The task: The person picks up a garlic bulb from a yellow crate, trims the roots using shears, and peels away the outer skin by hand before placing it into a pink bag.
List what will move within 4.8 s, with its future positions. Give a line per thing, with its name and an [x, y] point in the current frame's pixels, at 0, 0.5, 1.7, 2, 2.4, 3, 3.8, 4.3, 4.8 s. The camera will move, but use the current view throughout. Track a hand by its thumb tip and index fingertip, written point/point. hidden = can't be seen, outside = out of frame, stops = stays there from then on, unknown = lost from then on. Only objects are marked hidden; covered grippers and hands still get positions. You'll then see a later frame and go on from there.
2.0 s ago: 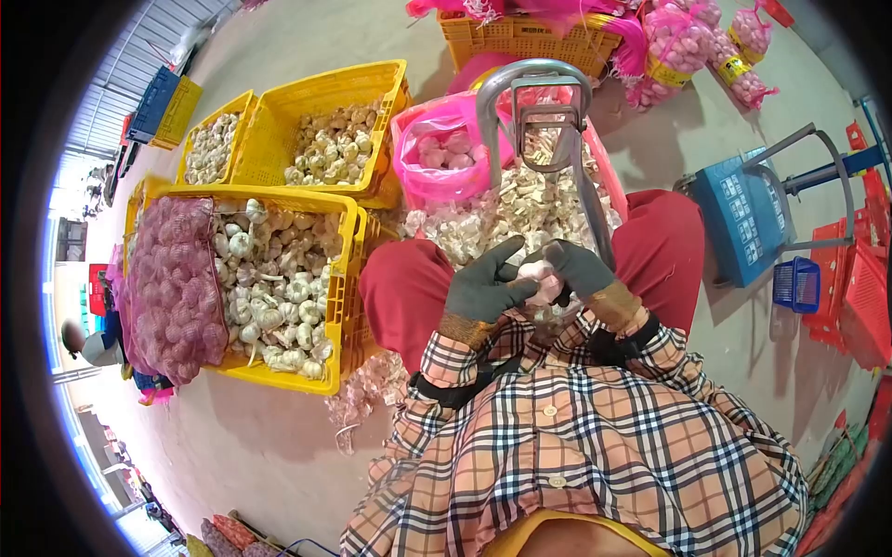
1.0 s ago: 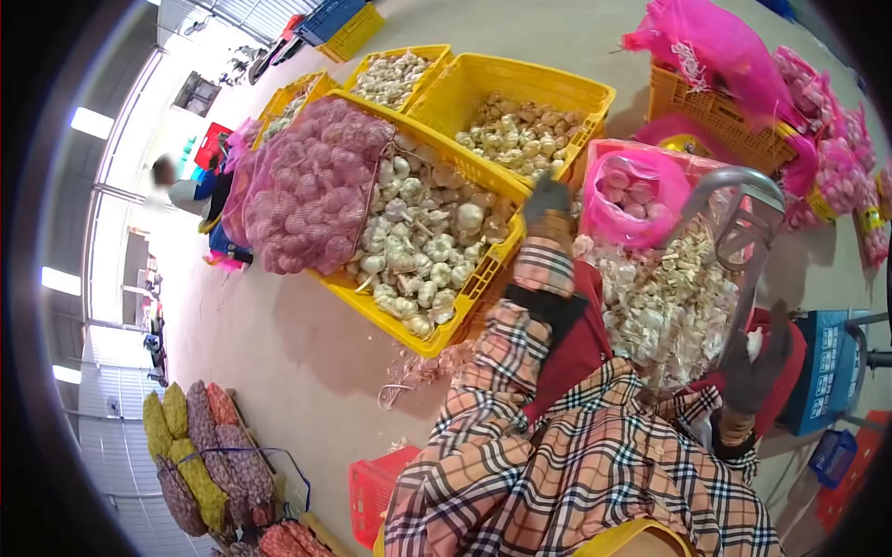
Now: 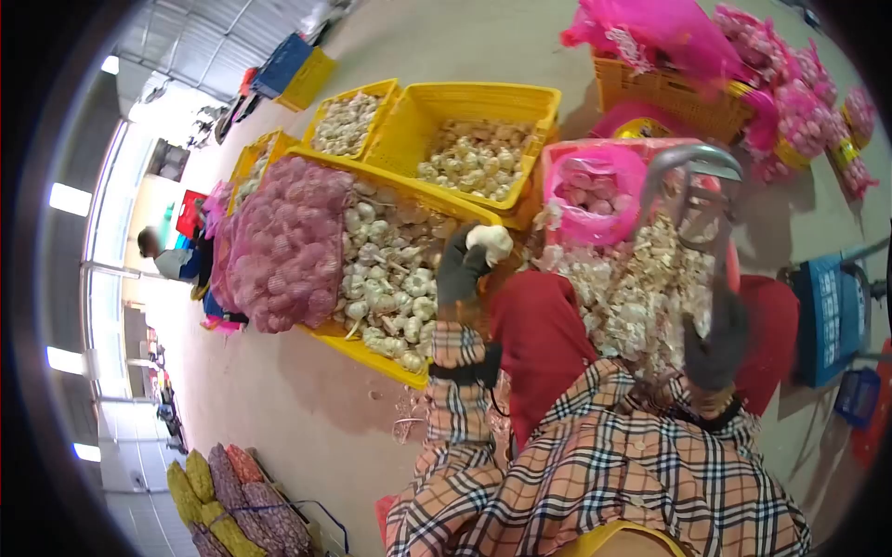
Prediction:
garlic bulb: [489, 244] [636, 290] [686, 272] [687, 267] [630, 255] hidden hidden hidden hidden
garlic bulb: hidden hidden hidden hidden hidden hidden [561, 257] [678, 276] [679, 271]
left hand: [483, 243]/[482, 229] [633, 290]/[634, 258] [702, 290]/[680, 251] [700, 284]/[683, 245] [646, 259]/[629, 236] [441, 196]/[439, 187] [559, 278]/[553, 234] [683, 299]/[665, 232] [686, 285]/[669, 247]
right hand: [686, 316]/[710, 276] [694, 317]/[696, 288] [722, 312]/[718, 314] [705, 302]/[711, 297] [699, 287]/[703, 285] [704, 287]/[702, 278] [706, 291]/[703, 278] [720, 313]/[708, 317] [728, 319]/[715, 326]

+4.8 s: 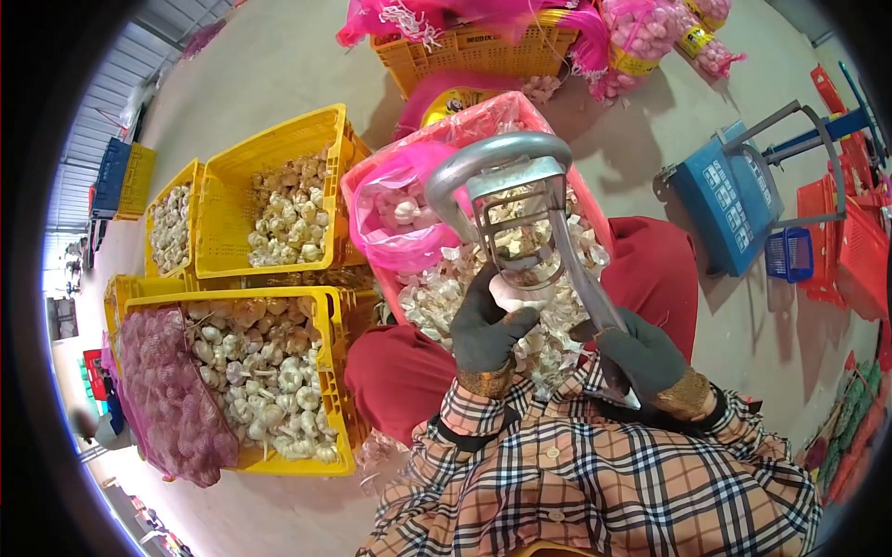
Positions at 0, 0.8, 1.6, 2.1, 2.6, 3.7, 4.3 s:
metal lever shears: [527, 234] [519, 218] [521, 234] [517, 242] [523, 201] [547, 196] [535, 206]
garlic bulb: [520, 291] [513, 282] [511, 324] [492, 268] [472, 283] hidden hidden
left hand: [533, 310]/[498, 262] [519, 301]/[491, 253] [486, 311]/[514, 302] [458, 247]/[496, 253] [447, 265]/[468, 271] [259, 338]/[264, 324] [338, 398]/[328, 334]
right hand: [601, 335]/[588, 339] [560, 291]/[563, 291] [601, 326]/[583, 347] [609, 334]/[585, 363] [564, 284]/[560, 286] [577, 278]/[562, 279] [575, 281]/[565, 268]

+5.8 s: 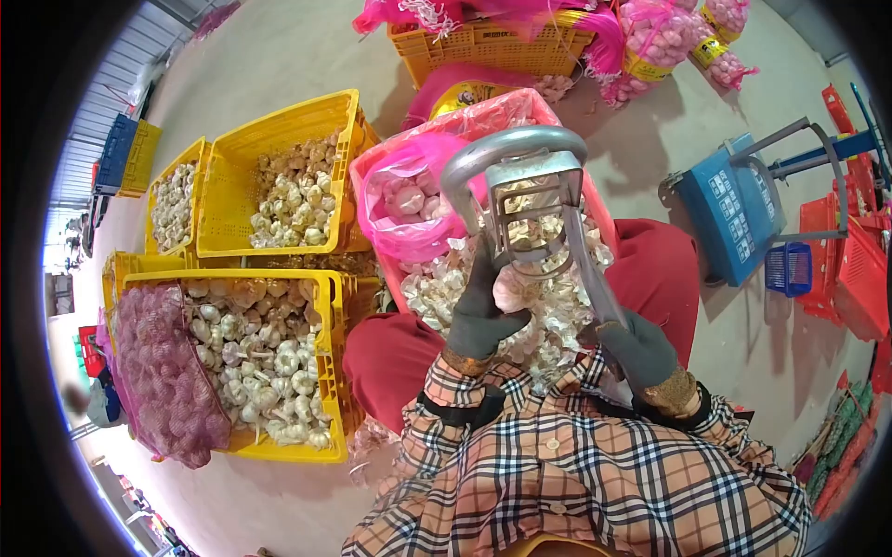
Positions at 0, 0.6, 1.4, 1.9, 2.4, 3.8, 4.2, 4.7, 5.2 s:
metal lever shears: [537, 227] [539, 225] [538, 223] [539, 223] [532, 214] stops
garlic bulb: [517, 288] [520, 276] [541, 289] [538, 287] [528, 287] [546, 328] [523, 330] [525, 335] [552, 333]
left hand: [526, 315]/[491, 230] [531, 302]/[512, 245] [488, 276]/[544, 262] [470, 263]/[527, 249] [526, 314]/[515, 257] [555, 360]/[528, 298] [535, 334]/[526, 304] [506, 302]/[511, 305] [476, 274]/[467, 263]
right hand: [602, 327]/[592, 336] [603, 322]/[590, 330] [612, 335]/[598, 350] [584, 324]/[578, 317] [579, 297]/[578, 295] [554, 350]/[545, 329] [545, 351]/[542, 331] [541, 341]/[535, 323] [535, 360]/[541, 312]

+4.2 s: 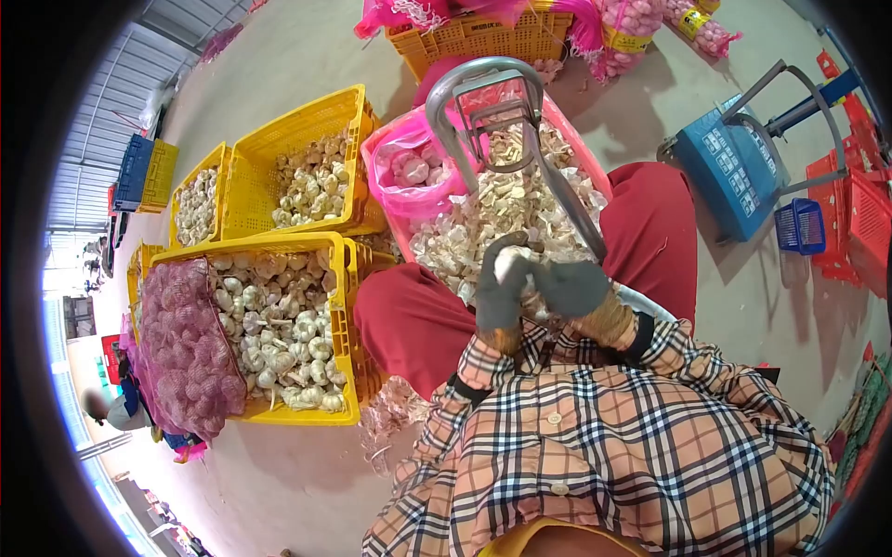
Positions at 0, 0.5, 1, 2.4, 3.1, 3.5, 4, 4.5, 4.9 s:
metal lever shears: [507, 142] [507, 142] [507, 142] [507, 147] [530, 136] [540, 133] [532, 136] [532, 131] [501, 147]
garlic bulb: [514, 267] [519, 278] [541, 266] [498, 199] [419, 186] stops
garlic bulb: hidden hidden hidden hidden hidden hidden [333, 278] [328, 231] [462, 250]
left hand: [524, 266]/[515, 241] [499, 244]/[506, 250] [472, 224]/[465, 216] [498, 209]/[489, 192] [325, 209]/[325, 200] [307, 322]/[302, 324] [308, 279]/[329, 258] [351, 320]/[342, 329] [456, 256]/[448, 230]
right hand: [537, 285]/[533, 266] [532, 275]/[529, 263] [524, 290]/[526, 241] [552, 220]/[558, 221] [574, 205]/[560, 203] [576, 204]/[564, 203] [572, 211]/[569, 197] [567, 207]/[558, 190] [496, 273]/[488, 218]

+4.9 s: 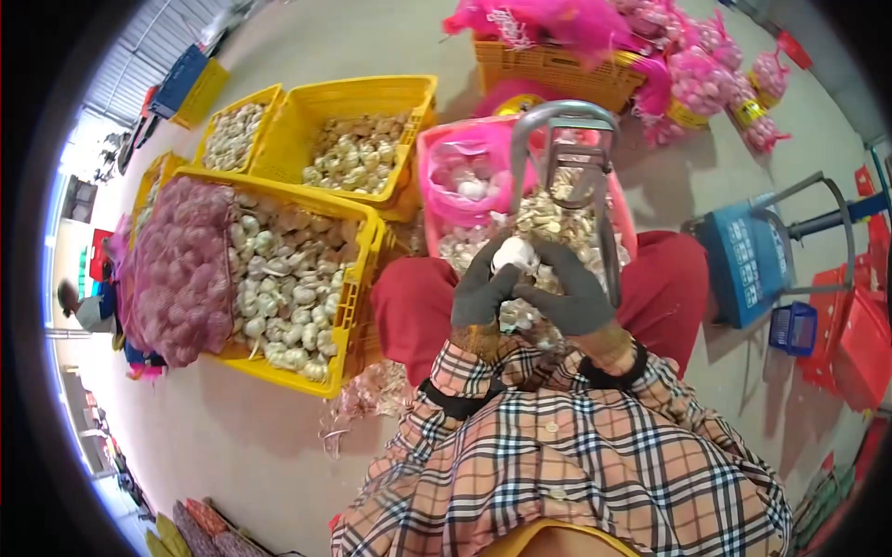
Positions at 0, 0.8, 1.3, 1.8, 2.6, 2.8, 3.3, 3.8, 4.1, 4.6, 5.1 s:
garlic bulb: [514, 258] [522, 289] [517, 283] hidden hidden hidden hidden hidden hidden hidden hidden
garlic bulb: hidden hidden hidden hidden hidden [301, 258] [519, 244] [548, 225] [548, 253] [553, 297] [549, 295]
left hand: [506, 261]/[501, 236] [508, 271]/[520, 271] [492, 273]/[514, 270] [337, 191]/[321, 183] [308, 271]/[308, 266] [316, 261]/[319, 253] [534, 258]/[515, 227] [561, 232]/[551, 217] [555, 263]/[541, 233] [533, 273]/[540, 273] [541, 298]/[546, 282]
right hand: [541, 287]/[551, 235] [533, 272]/[534, 274] [548, 298]/[541, 281] [535, 302]/[539, 299] [630, 254]/[642, 226] [597, 262]/[595, 245] [619, 278]/[604, 279] [594, 265]/[591, 271] [598, 266]/[619, 233] [552, 317]/[557, 270] [579, 287]/[575, 268]

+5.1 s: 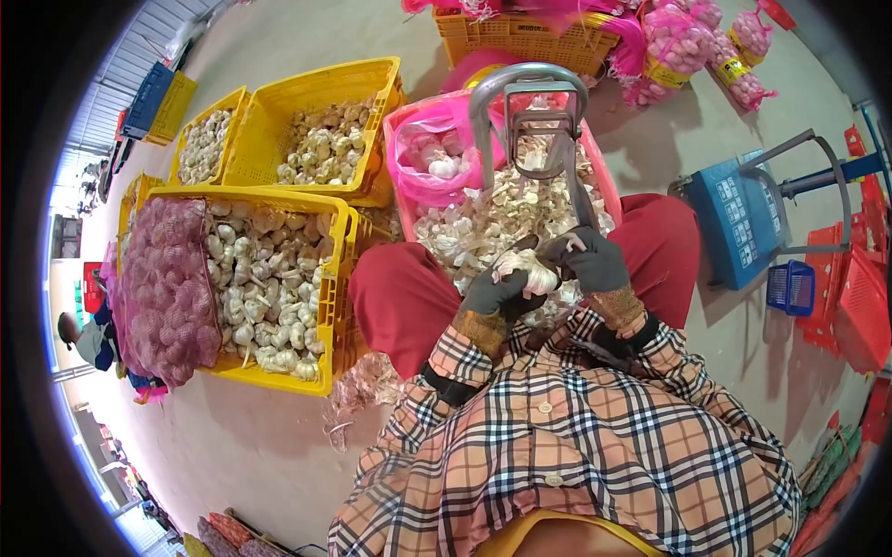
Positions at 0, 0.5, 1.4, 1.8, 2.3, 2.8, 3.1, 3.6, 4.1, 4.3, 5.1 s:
garlic bulb: [527, 272] [515, 259] [532, 208] [531, 206] [528, 209] [522, 271] [502, 255] [497, 268] [394, 155] hidden hidden
left hand: [519, 275]/[524, 257] [515, 278]/[504, 224] [541, 226]/[524, 192] [544, 217]/[531, 192] [541, 224]/[520, 188] [541, 301]/[517, 236] [516, 280]/[495, 226] [490, 263]/[494, 237] [371, 153]/[372, 145] [290, 201]/[289, 193] [279, 238]/[283, 240]
right hand: [557, 261]/[551, 241] [596, 232]/[605, 204] [590, 259]/[591, 259] [585, 273]/[585, 272] [575, 232]/[585, 218] [542, 270]/[532, 253] [550, 288]/[541, 268] [515, 264]/[513, 247] [540, 253]/[539, 244] [569, 255]/[562, 252] [538, 264]/[528, 244]

